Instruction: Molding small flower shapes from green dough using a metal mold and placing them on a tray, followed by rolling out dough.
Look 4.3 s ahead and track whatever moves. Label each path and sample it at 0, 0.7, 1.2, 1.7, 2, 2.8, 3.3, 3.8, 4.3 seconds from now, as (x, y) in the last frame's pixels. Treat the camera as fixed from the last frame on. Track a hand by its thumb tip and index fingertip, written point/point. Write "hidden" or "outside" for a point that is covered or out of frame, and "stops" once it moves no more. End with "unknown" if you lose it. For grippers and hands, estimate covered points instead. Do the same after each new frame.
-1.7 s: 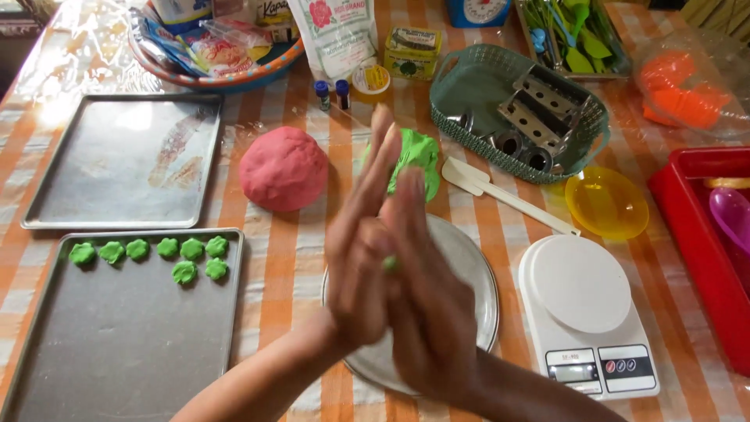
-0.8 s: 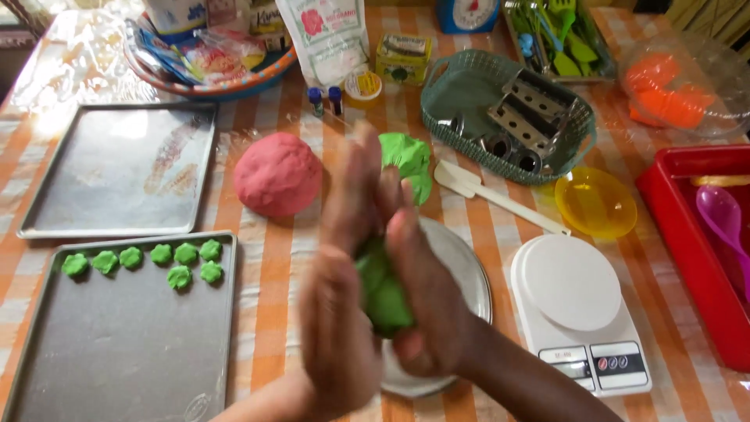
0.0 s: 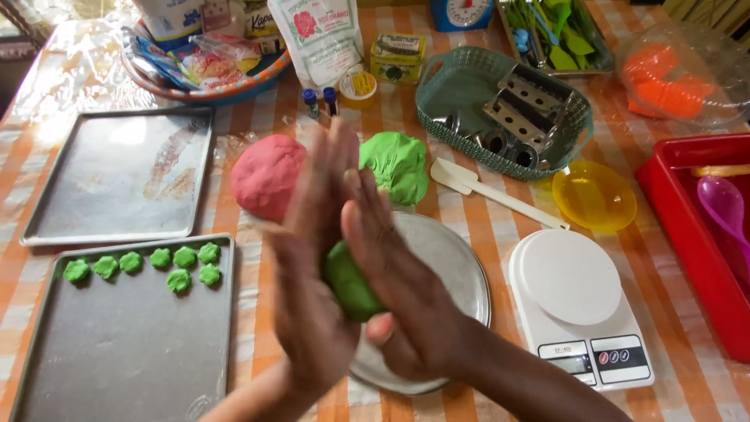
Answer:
small piece of green dough: (353, 281) (349, 321) (334, 333) (372, 329) (349, 358) (345, 337) (334, 294) (346, 302) (376, 291)
left hand: (269, 245)/(334, 152) (332, 263)/(356, 170) (248, 270)/(307, 165) (304, 336)/(362, 190) (286, 302)/(346, 195) (326, 301)/(358, 185) (288, 218)/(347, 161) (281, 274)/(334, 173) (326, 303)/(370, 192)
right hand: (381, 325)/(349, 210) (371, 416)/(334, 268) (375, 415)/(350, 262) (425, 378)/(389, 207) (361, 324)/(365, 291) outside/(355, 288) (353, 362)/(339, 256) (372, 354)/(374, 211) (413, 323)/(387, 181)

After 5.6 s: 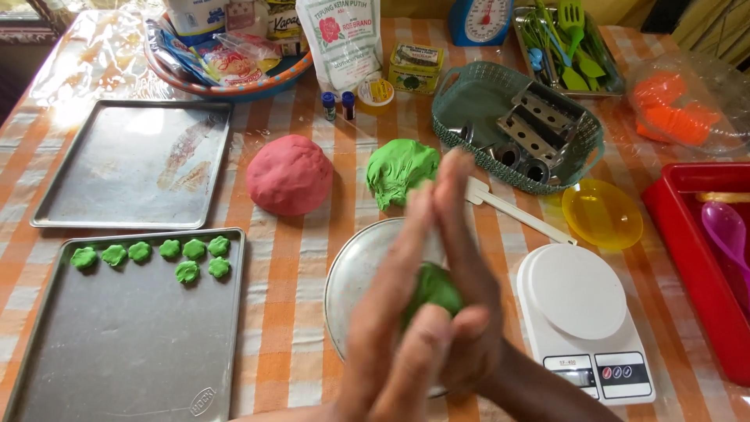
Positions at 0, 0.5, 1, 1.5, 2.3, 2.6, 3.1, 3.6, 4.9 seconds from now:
small piece of green dough: (431, 297) (436, 279) (443, 310) (408, 304) (411, 280) (400, 291) (397, 290) (407, 292) (404, 301)
left hand: (447, 332)/(410, 214) (433, 279)/(440, 208) (436, 278)/(474, 224) (386, 280)/(414, 198) (389, 274)/(403, 252) (401, 304)/(408, 276) (374, 312)/(383, 288) (412, 330)/(391, 281) (391, 324)/(390, 270)
right hand: (460, 212)/(453, 166) (471, 322)/(472, 172) (482, 391)/(463, 205) (434, 323)/(420, 206) (401, 288)/(388, 264) (420, 302)/(401, 284) (413, 291)/(403, 279) (414, 298)/(403, 261) (428, 267)/(449, 239)

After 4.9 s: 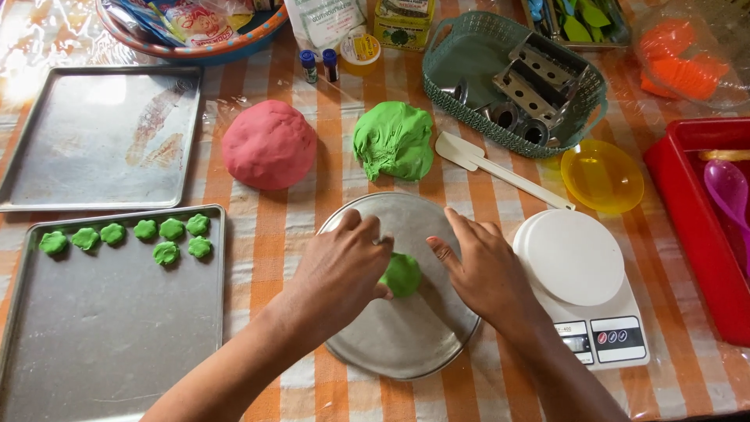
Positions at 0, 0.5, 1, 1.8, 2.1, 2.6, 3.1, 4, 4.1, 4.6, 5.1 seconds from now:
steel rolling pin: hidden hidden hidden outside (639, 180) (381, 284) (394, 282) (391, 283) (390, 282) (388, 275) (389, 270)
left hand: (386, 299)/(384, 245) (401, 278)/(381, 287) (573, 269)/(543, 273) (610, 268)/(586, 269) (504, 212)/(540, 157) (329, 262)/(308, 295) (317, 268)/(320, 286) (361, 270)/(332, 286) (357, 268)/(332, 296) (349, 253)/(331, 286) (346, 243)/(330, 273)
right hand: (424, 240)/(446, 209) (439, 243)/(443, 214) (680, 232)/(687, 223) outside (659, 242)/(674, 225) (414, 274)/(442, 281) (443, 290)/(463, 282) (434, 258)/(446, 266) (427, 255)/(447, 270) (429, 237)/(446, 257) (423, 225)/(453, 253)

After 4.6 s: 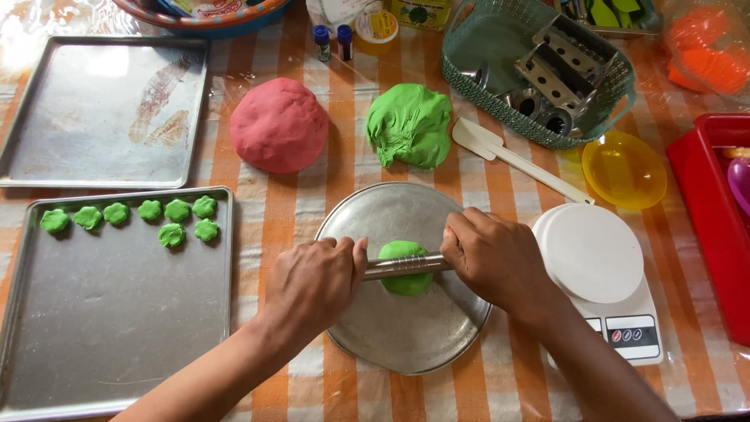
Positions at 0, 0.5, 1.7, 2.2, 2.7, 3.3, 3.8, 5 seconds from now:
steel rolling pin: (402, 266) (403, 260) (402, 246) (406, 255) (404, 257) (407, 262) (407, 268) (409, 291)
left hand: (363, 242)/(342, 274) (360, 232)/(342, 261) (363, 226)/(341, 243) (373, 255)/(345, 257) (361, 267)/(358, 253) (367, 276)/(369, 240) (369, 280)/(368, 249) (377, 299)/(373, 279)
right hand: (446, 227)/(462, 249) (440, 215)/(469, 245) (432, 225)/(461, 238) (433, 251)/(463, 251) (448, 268)/(438, 245) (455, 275)/(442, 245) (450, 280)/(438, 251) (447, 303)/(445, 271)

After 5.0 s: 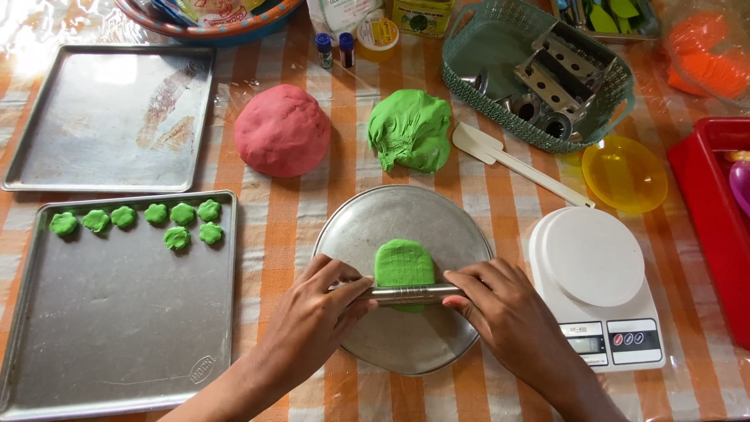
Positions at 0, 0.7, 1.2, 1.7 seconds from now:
steel rolling pin: (408, 294) (413, 315) (411, 302) (406, 289)
left hand: (377, 301)/(373, 282) (382, 328)/(369, 316) (373, 314)/(370, 295) (377, 291)/(357, 278)
right hand: (446, 306)/(444, 274) (453, 326)/(456, 310) (452, 321)/(452, 298) (444, 298)/(440, 268)

